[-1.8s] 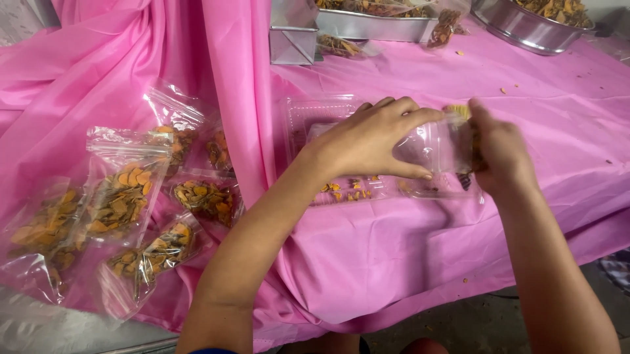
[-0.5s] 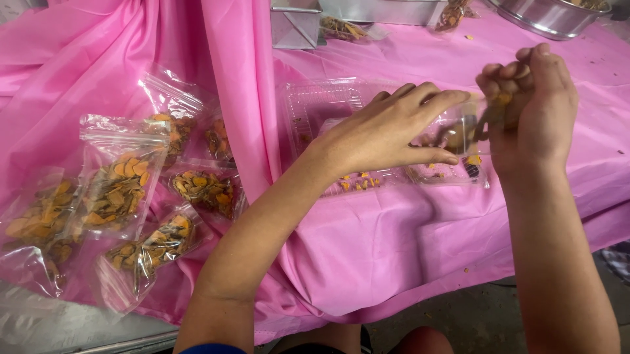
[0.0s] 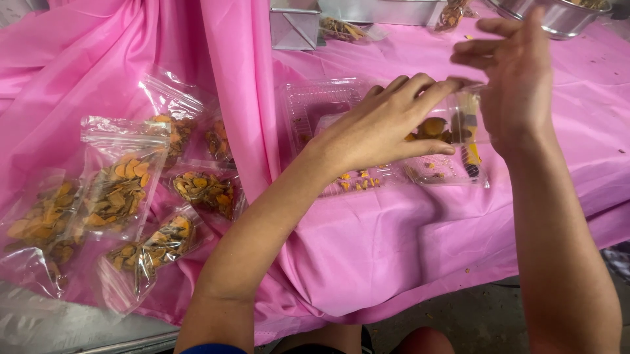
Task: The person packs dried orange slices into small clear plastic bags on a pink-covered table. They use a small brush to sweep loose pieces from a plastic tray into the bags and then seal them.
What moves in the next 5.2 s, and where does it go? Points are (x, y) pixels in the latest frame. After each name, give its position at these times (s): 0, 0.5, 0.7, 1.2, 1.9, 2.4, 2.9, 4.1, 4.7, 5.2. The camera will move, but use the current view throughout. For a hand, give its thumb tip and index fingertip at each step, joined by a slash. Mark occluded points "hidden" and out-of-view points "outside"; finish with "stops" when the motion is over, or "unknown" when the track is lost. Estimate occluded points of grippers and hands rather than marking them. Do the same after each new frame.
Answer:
clear zip bag of dried slices: (425, 128) (411, 119) (413, 120) (414, 124) (413, 127) (412, 127) (412, 128) (418, 124) (417, 125) (427, 92)
left hand: (449, 153)/(459, 87) (428, 139)/(428, 80) (426, 141)/(427, 82) (428, 145)/(430, 86) (426, 150)/(430, 89) (425, 149)/(422, 91) (424, 148)/(427, 89) (433, 147)/(435, 86) (434, 146)/(442, 83) (447, 66)/outside
right hand: (545, 12)/(477, 30) (432, 134)/(451, 164) (434, 161)/(431, 167) (428, 183)/(420, 184) (442, 142)/(431, 159) (401, 154)/(400, 166) (416, 183)/(405, 182) (447, 205)/(425, 199) (478, 115)/(473, 100) (564, 68)/(574, 48)

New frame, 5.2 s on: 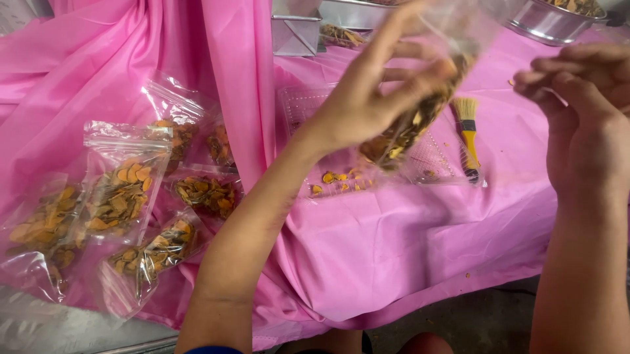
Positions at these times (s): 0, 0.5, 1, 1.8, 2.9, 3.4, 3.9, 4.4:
clear zip bag of dried slices: (423, 98) (457, 136) (447, 152) (451, 181) (427, 114) (369, 97) (354, 83) (132, 106)
clear clamshell tray with crumbs: (374, 152) (374, 152) (374, 152) (374, 152) (417, 149) (543, 120) (544, 125) (550, 123)
left hand: (442, 74)/outside (442, 75)/(491, 55) (473, 102)/(473, 96) (493, 137)/(510, 123) outside/(383, 5) outside outside outside
right hand: (556, 75)/(565, 56) (522, 98)/(497, 81) (497, 114)/(508, 114) (514, 141)/(519, 145) (406, 184)/(409, 182) (507, 145)/(515, 130) (495, 150)/(519, 115) (448, 181)/(437, 162)

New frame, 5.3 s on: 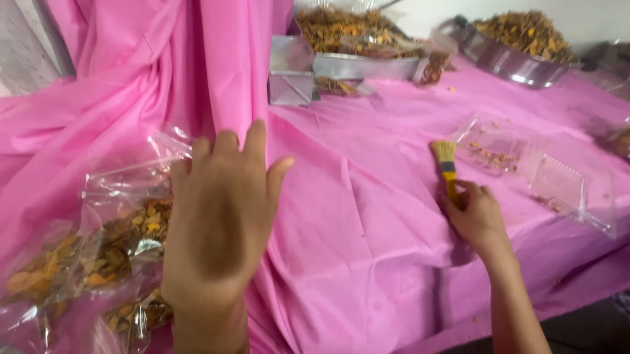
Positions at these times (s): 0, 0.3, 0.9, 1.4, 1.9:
yellow-handled brush: (450, 177) (464, 219) (529, 316) (421, 247) (451, 198)
left hand: (286, 162)/(256, 124) (326, 191)/(298, 162) (352, 219)/(337, 172) (338, 230)/(315, 213) (260, 147)/(228, 132)
right hand: (441, 193)/(454, 183) (479, 244)/(471, 241) (584, 301)/(560, 270) (468, 291)/(440, 251) (481, 195)/(470, 186)

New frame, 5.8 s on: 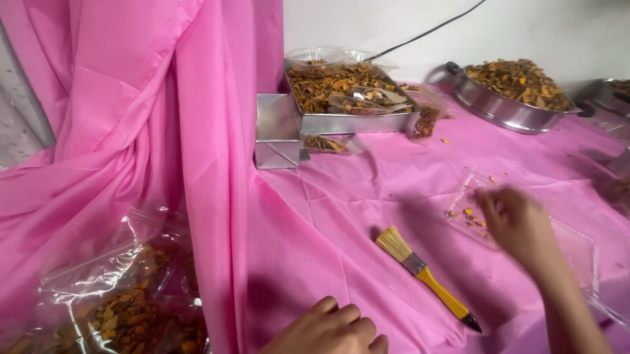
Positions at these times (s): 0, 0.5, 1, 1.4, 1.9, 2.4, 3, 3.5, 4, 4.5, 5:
yellow-handled brush: (425, 275) (425, 275) (425, 275) (425, 275) (425, 275) (425, 275) (425, 275) (423, 276) (476, 262) (399, 303) (382, 286)
clear clamshell tray full of dried slices: hidden (412, 92) (410, 110) (438, 128) (458, 176) (400, 240) (325, 302) (322, 285) (309, 289) (301, 278) (301, 283)
right hand: (477, 200)/(475, 207) (432, 126)/(424, 118) (416, 137)/(420, 129) (439, 150)/(458, 152) (454, 205)/(468, 196) (419, 321)/(430, 303) (444, 289)/(420, 265) (444, 306)/(441, 283) (499, 295)/(511, 289) (429, 326)/(413, 315) (407, 310)/(392, 297)

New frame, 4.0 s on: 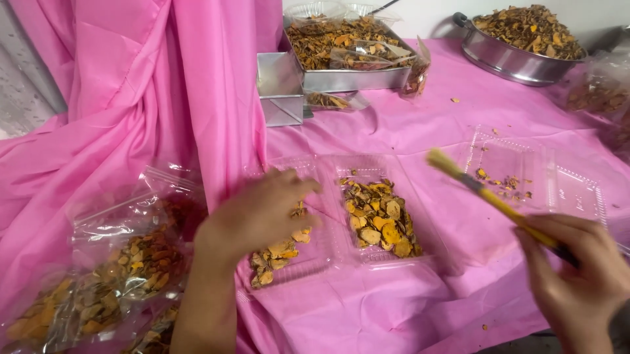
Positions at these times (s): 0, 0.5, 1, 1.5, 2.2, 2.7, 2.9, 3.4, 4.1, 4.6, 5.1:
yellow-handled brush: (492, 199) (413, 233) (397, 219) (435, 219) (477, 224) (484, 240) (464, 238) (446, 258) (475, 245) (458, 252) (448, 252)
dried orange slice: hidden hidden hidden hidden hidden hidden (389, 207) (384, 204) (398, 192) stops
left hand: (316, 221)/(324, 195) (311, 266)/(336, 263) (306, 269)/(336, 269) (307, 271)/(337, 271) (375, 238)/(391, 234) (377, 221)/(392, 218) (378, 213)/(392, 200) (380, 211)/(390, 194) (380, 202)/(402, 177) (381, 191)/(403, 177) (393, 195)/(409, 189)
right hand: (513, 227)/(524, 219) (442, 249)/(428, 240) (422, 237)/(408, 225) (450, 234)/(445, 218) (530, 227)/(510, 224) (538, 266)/(526, 259) (506, 278)/(504, 272) (506, 299)/(478, 289) (522, 303)/(492, 292) (514, 297)/(486, 290) (530, 301)/(491, 290)

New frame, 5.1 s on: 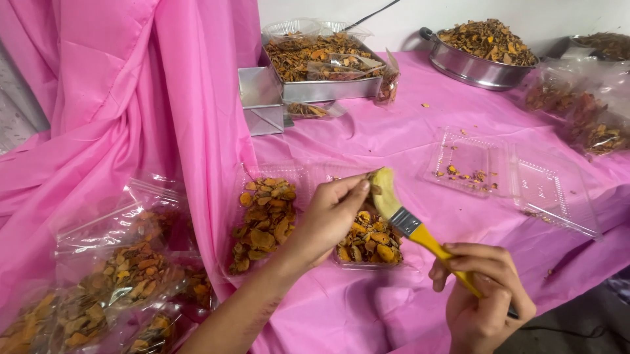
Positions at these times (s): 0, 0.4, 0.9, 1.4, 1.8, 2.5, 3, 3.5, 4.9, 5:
yellow-handled brush: (420, 235) (429, 230) (461, 243) (466, 252) (462, 237) (438, 225) (477, 221) (466, 238) (463, 241) (434, 255)
dried orange slice: (375, 185) (372, 182) (357, 172) hidden hidden hidden hidden hidden hidden hidden
dried orange slice: hidden hidden hidden hidden (366, 195) (370, 184) (383, 191) stops
left hand: (370, 190)/(385, 184) (366, 190)/(372, 172) (360, 176)/(363, 165) (351, 213)/(371, 210) (358, 200)/(363, 193) (367, 195)/(366, 181) (362, 172)/(362, 167) (348, 201)/(364, 204) (382, 198)/(380, 200) (379, 200)/(379, 201)
right hand: (495, 273)/(461, 267) (488, 254)/(463, 255) (517, 279)/(497, 269) (523, 287)/(504, 279) (504, 271)/(494, 263) (485, 258)/(466, 248) (523, 257)/(508, 246) (516, 268)/(501, 260) (514, 282)/(496, 272) (492, 282)/(472, 277)

